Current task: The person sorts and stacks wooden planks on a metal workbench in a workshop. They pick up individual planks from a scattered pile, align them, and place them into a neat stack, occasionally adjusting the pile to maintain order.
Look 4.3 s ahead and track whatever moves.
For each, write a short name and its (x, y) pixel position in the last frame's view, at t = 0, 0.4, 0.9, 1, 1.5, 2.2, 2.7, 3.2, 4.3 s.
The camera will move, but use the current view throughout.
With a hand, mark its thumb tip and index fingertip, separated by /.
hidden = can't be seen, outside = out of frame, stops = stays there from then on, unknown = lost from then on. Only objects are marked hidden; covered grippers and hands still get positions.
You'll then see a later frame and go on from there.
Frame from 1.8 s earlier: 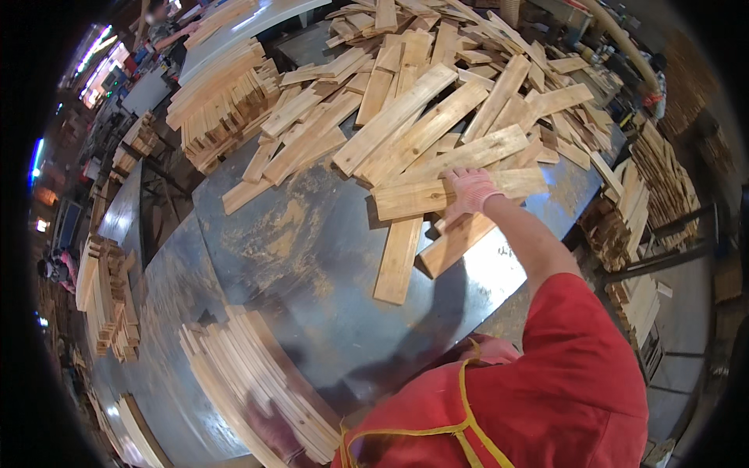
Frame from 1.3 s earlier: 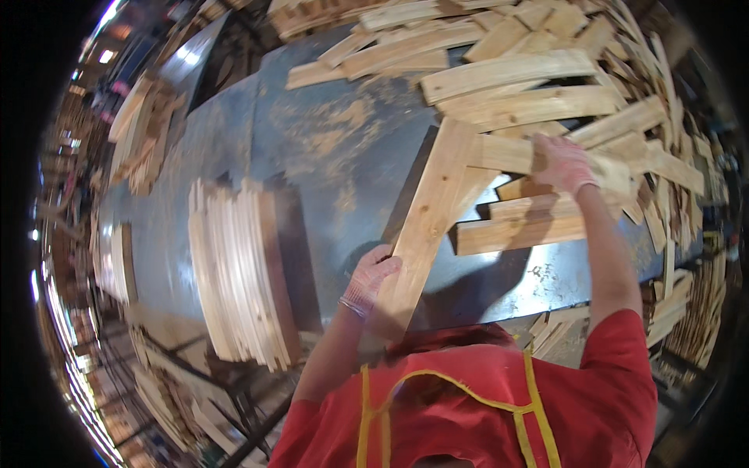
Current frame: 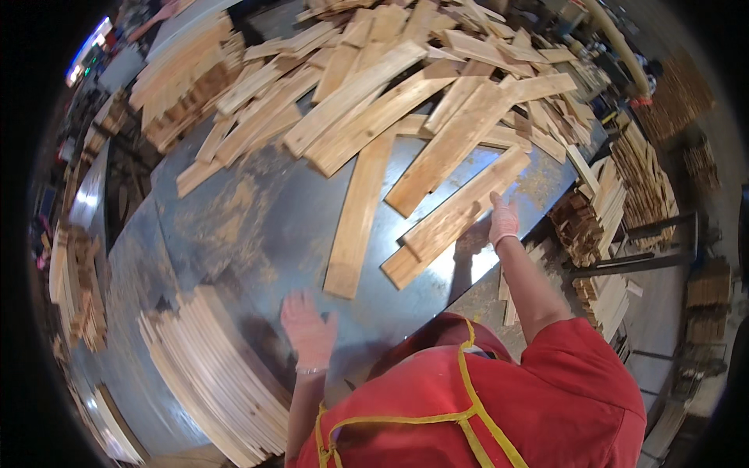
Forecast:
tan wooden plank: (360, 211) (356, 208) (264, 335) (239, 358) hidden hidden hidden hidden hidden
tan wooden plank: (466, 204) (452, 204) (297, 312) (274, 328) (255, 355) hidden hidden hidden hidden
pale wooden plank: (459, 97) (459, 97) (459, 97) (459, 97) (429, 119) (324, 283) (257, 364) (277, 365) hidden
tan wooden plank with small knot: (427, 252) (427, 252) (427, 252) (427, 252) (427, 252) (427, 252) (421, 240) (269, 404) hidden
left hand: (331, 317)/(303, 292) (350, 299)/(328, 272) (325, 386)/(303, 378) (319, 387)/(286, 380) (319, 375)/(284, 367) (351, 312)/(322, 299) (310, 405)/(282, 406) (299, 451)/(312, 428) (276, 412)/(245, 402)
right hand: (483, 190)/(494, 191) (476, 179)/(471, 176) (287, 301)/(294, 305) (267, 326)/(272, 321) (359, 148)/(363, 131) (336, 284)/(338, 283) (434, 240)/(397, 209) (250, 331)/(266, 329) (442, 157)/(451, 144)

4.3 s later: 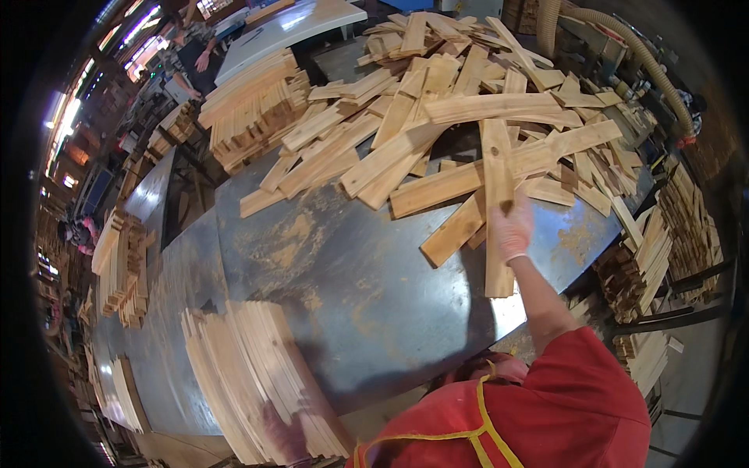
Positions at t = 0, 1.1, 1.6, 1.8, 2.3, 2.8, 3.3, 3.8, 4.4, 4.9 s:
wooden plank with two dark knots: (499, 205) (295, 352) (267, 346) (391, 243) (658, 285) hidden hidden hidden hidden hidden
light wooden plank: hidden (382, 284) (436, 296) (436, 296) (419, 295) (440, 303) (429, 345) hidden hidden hidden
long pale wooden plank: hidden hidden hidden hidden hidden hidden (368, 204) (368, 204) (344, 265) (357, 320)
long tan wooden plank: hidden hidden hidden hidden hidden hidden (436, 235) (436, 235) (423, 320) (390, 288)
left hand: (293, 417)/(267, 402) (358, 405)/(349, 401) (331, 401)/(326, 395) (387, 355)/(375, 337) (415, 271)/(384, 268) (430, 268)/(397, 264) (413, 314)/(404, 290) (322, 377)/(300, 363) (318, 304)/(308, 289) (394, 374)/(385, 374)
right hand: (488, 211)/(498, 198) (374, 298)/(381, 281) (324, 370)/(318, 372) (413, 330)/(400, 313) (640, 296)/(640, 297) (643, 262)/(639, 265) (621, 249)/(618, 241) (475, 311)/(461, 285) (464, 313)/(423, 297) (372, 318)/(388, 310)

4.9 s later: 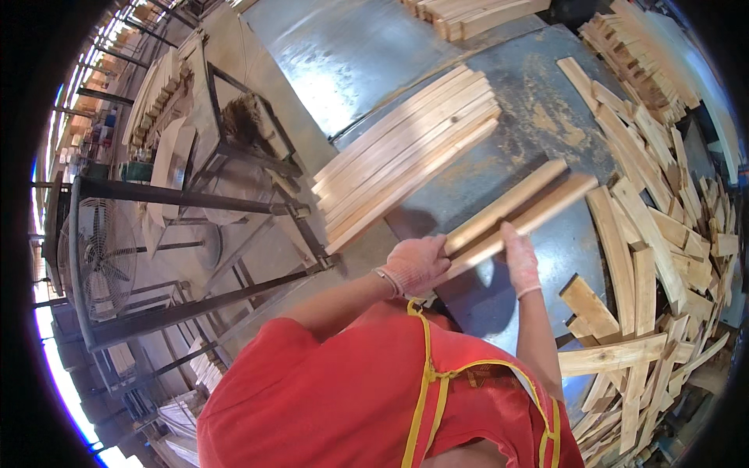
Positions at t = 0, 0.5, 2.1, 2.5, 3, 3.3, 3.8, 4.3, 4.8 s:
long pale wooden plank: (501, 211) (437, 185) hidden hidden hidden hidden hidden hidden hidden
long tan wooden plank: (515, 227) (452, 199) hidden hidden hidden hidden hidden hidden hidden
knotted wooden plank: hidden hidden (624, 359) (584, 329) (524, 271) (465, 186) (451, 180) (459, 188) (550, 196)
golden wooden plank: hidden hidden (537, 300) (537, 300) (537, 300) (533, 251) (526, 244) (488, 214) hidden
left hand: (447, 262)/(440, 249) (346, 242)/(353, 248) (467, 303)/(480, 269) (450, 278)/(465, 239) (442, 279)/(439, 261) (383, 243)/(386, 225) (386, 234)/(389, 206) (396, 250)/(422, 224) (465, 246)/(491, 215)
right hand: (503, 225)/(503, 235) (423, 200)/(447, 199) (567, 311)/(581, 279) (539, 326)/(550, 293) (491, 279)/(508, 257) (510, 289)/(537, 259) (506, 248)/(517, 238) (461, 235)/(472, 236) (492, 263)/(497, 220)

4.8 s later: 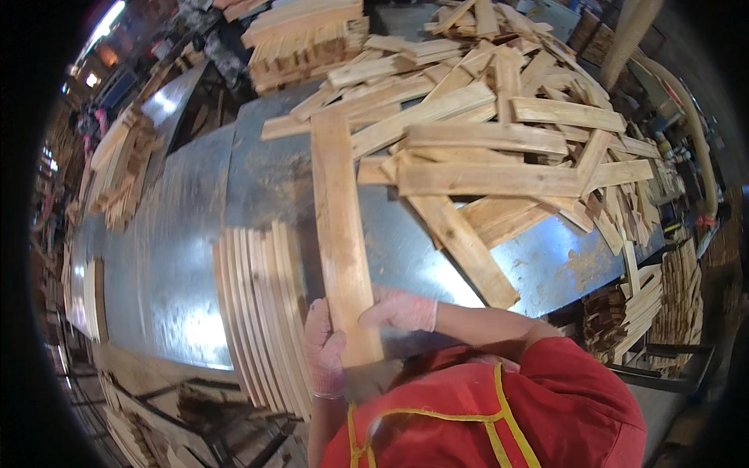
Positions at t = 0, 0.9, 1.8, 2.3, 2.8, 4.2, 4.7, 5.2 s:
stack of aligned wooden planks: (263, 318) (263, 318) (257, 308) (212, 313) (203, 315) stops
light wooden plank: hidden (406, 199) (286, 308) hidden hidden hidden hidden hidden
tan wooden plank: hidden hidden hidden (293, 187) (264, 245) (225, 292) hidden hidden
long wooden plank with small knots: hidden hidden hidden (233, 155) (233, 155) (239, 163) (228, 296) (218, 291)
light wooden plank: hidden hidden hidden hidden hidden hidden (389, 219) (409, 222)
left hand: (341, 335)/(330, 300) (321, 346)/(308, 334) (239, 360)/(233, 354) (188, 347)/(176, 342) (263, 296)/(269, 289) (233, 351)/(218, 334) (243, 337)/(239, 331) (246, 343)/(227, 321)
right hand: (363, 322)/(339, 295) (445, 228)/(427, 201) (277, 345)/(279, 326) (219, 294)/(220, 275) (296, 248)/(291, 219) (278, 184)/(282, 154) (300, 342)/(299, 311) (441, 226)/(432, 195)

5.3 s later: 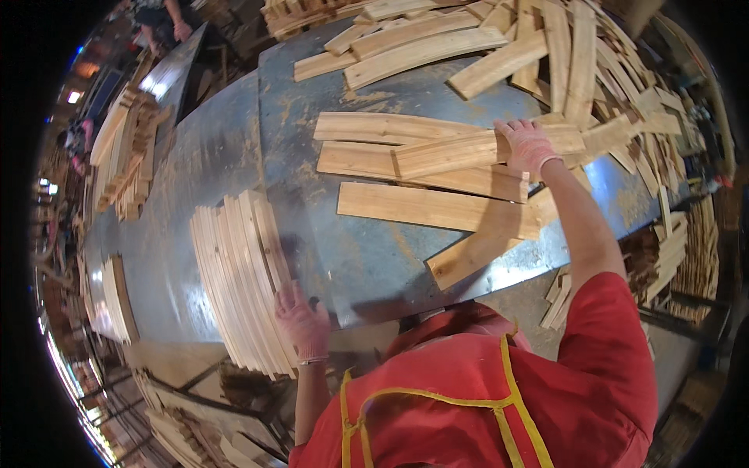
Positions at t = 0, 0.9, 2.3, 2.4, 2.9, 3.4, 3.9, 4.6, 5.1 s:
long wooden plank with small knots: (273, 257) (283, 291) hidden hidden hidden hidden hidden hidden hidden
light wooden plank: (486, 150) (338, 250) hidden hidden hidden hidden hidden hidden hidden
long pale wooden plank: (398, 129) (398, 129) (372, 239) (320, 260) (296, 254) hidden hidden hidden hidden
golden plank with dark end: hidden (462, 167) (462, 167) (462, 167) (492, 174) (457, 90) (449, 162) (345, 221) (708, 252)
light tan wooden plank: hidden (526, 228) (526, 228) (526, 228) (526, 228) (526, 228) (526, 228) (526, 228) (549, 212)
left hand: (317, 304)/(293, 282) (354, 306)/(324, 291) (313, 315)/(289, 307) (315, 314)/(286, 309) (340, 307)/(308, 285) (396, 221)/(388, 210) (418, 241)/(413, 233) (336, 293)/(330, 279) (495, 248)/(483, 200)
right hand: (510, 155)/(498, 123) (356, 262)/(355, 228) (362, 238)/(364, 218) (326, 276)/(328, 257) (452, 194)/(427, 168) (486, 49)/(508, 29) (548, 152)/(557, 121) (365, 259)/(342, 256) (653, 267)/(658, 259)

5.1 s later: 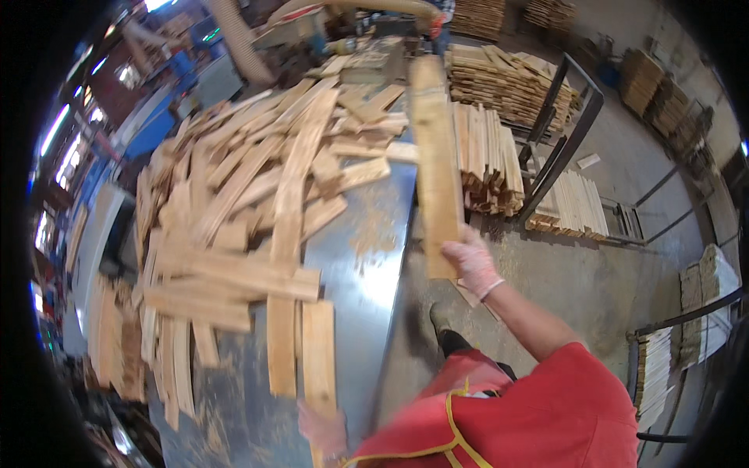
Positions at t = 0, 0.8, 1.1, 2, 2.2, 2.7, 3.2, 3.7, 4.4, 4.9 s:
golden plank with dark end: (435, 166) (516, 150) hidden hidden hidden hidden hidden hidden hidden hidden
light tan wooden plank: (320, 372) hidden hidden outside outside outside hidden hidden hidden hidden
long pale wooden plank: hidden hidden hidden hidden hidden (132, 372) (132, 372) outside outside hidden
light wooden plank: hidden hidden hidden hidden hidden hidden hidden (261, 422) outside outside
left hand: (343, 414)/(298, 403) (317, 327)/(273, 320) (310, 362)/(271, 370) outside outside outside (284, 377)/(261, 381) (315, 438)/(310, 425) outside (346, 467)/(323, 467)
right hand: (444, 246)/(444, 225) (514, 172)/(520, 170) (524, 185)/(528, 185) unknown

